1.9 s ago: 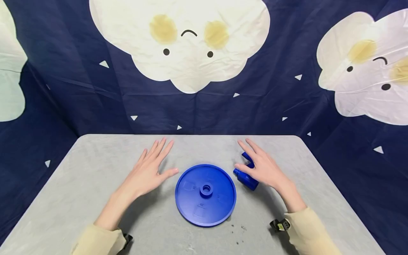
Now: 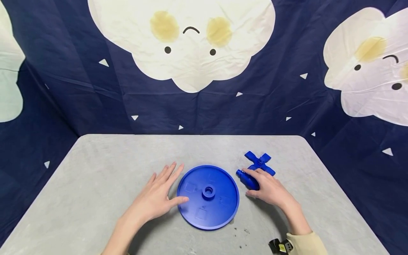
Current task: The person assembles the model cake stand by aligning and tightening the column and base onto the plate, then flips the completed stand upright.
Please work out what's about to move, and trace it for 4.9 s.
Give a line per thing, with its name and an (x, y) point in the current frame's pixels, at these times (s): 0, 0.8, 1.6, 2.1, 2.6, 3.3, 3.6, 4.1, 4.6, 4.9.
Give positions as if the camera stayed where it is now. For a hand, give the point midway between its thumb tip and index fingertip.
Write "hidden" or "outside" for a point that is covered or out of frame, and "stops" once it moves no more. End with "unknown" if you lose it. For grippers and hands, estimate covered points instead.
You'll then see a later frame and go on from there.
blue cylindrical column: (248, 180) (250, 176) (252, 170) (253, 168) (250, 167) (231, 168) (222, 173) (216, 180) (212, 184) (211, 184)
left hand: (179, 182) (181, 190) (178, 193) unknown
right hand: (239, 182) (244, 176) (245, 169) (247, 167) (243, 166) (225, 166) (215, 170) (208, 177) (202, 181) (201, 178)

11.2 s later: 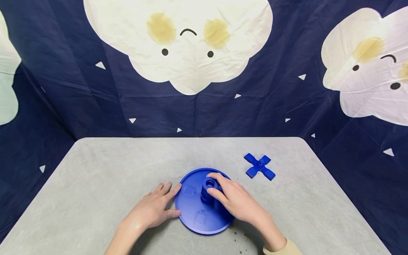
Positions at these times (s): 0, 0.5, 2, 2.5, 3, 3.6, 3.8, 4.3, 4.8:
right hand: (201, 183) (205, 183) (242, 174) (253, 169) (257, 167) (260, 173) (261, 174) (262, 173) (263, 166)

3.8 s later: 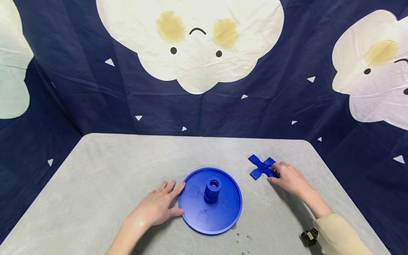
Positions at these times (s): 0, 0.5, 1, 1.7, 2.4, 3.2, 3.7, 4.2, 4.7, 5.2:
blue cross-shaped base: (263, 167) (264, 167) (264, 164) (263, 157) (263, 155) (259, 161) (251, 165) (239, 168) (233, 167) (225, 170)
right hand: (265, 176) (267, 175) (268, 168) (266, 156) (265, 150) (262, 150) (254, 154) (241, 161) (230, 167) (220, 175)

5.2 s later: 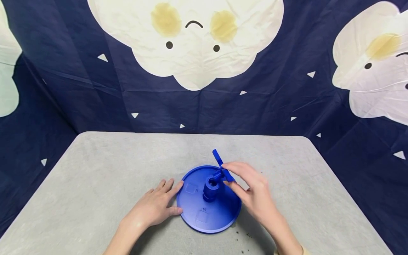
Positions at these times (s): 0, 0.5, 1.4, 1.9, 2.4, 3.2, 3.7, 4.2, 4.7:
blue cross-shaped base: (224, 169) (215, 173) (211, 178) (213, 181) stops
right hand: (218, 175) (211, 183) (205, 202) (212, 184) (219, 184) (222, 175) (217, 178) (221, 183) (222, 179)

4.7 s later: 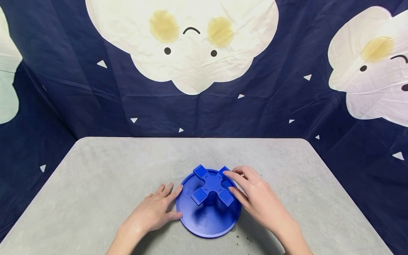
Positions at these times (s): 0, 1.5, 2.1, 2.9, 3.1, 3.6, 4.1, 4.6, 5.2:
right hand: (221, 182) (220, 182) (221, 185) (207, 187) (204, 190) (202, 193) (196, 190) (195, 189) (209, 187)

